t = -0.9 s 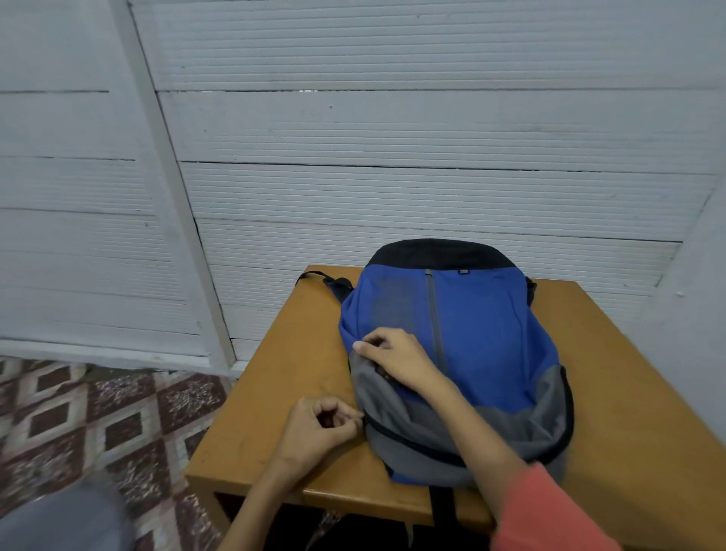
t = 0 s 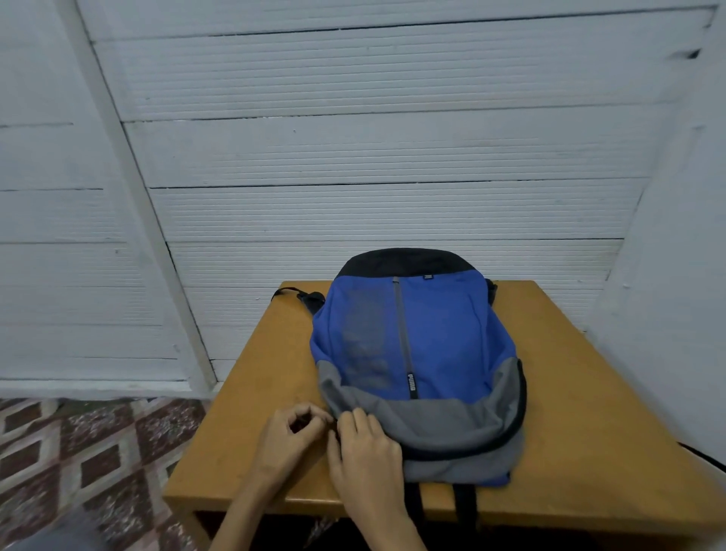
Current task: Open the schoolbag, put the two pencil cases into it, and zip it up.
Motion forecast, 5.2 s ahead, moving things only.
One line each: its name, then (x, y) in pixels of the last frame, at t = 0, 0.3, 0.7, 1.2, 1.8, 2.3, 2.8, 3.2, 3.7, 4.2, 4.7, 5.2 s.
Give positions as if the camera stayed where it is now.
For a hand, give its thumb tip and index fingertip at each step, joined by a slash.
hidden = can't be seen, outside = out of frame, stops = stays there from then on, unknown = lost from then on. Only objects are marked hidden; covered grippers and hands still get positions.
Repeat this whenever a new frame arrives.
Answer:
left hand: (326, 419)/(335, 422) (338, 403)/(332, 426) (332, 409)/(329, 424) (332, 406)/(323, 422) (328, 407)/(321, 422) (352, 419)/(344, 438) (491, 485)/(482, 467) (488, 472)/(479, 468) (488, 478)/(475, 475) (487, 484)/(474, 482) (490, 494)/(477, 486) (435, 438)/(434, 419)
right hand: (325, 438)/(335, 441) (332, 434)/(338, 439) (333, 443)/(339, 452) (392, 466)/(406, 492) (523, 464)/(526, 480) (513, 471)/(531, 494) (511, 472)/(538, 501) (508, 474)/(532, 504) (500, 474)/(515, 479) (527, 417)/(538, 429) (540, 377)/(546, 385) (536, 360)/(539, 357)

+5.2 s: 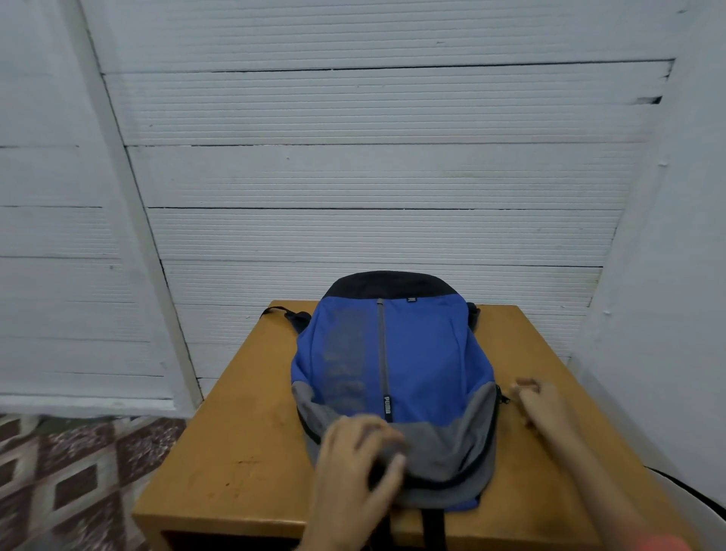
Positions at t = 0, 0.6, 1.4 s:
left hand: (403, 458)/(403, 439) (340, 388)/(314, 361) (342, 389)/(321, 358)
right hand: (511, 384)/(515, 381) (425, 381)/(459, 351) (433, 377)/(464, 350)

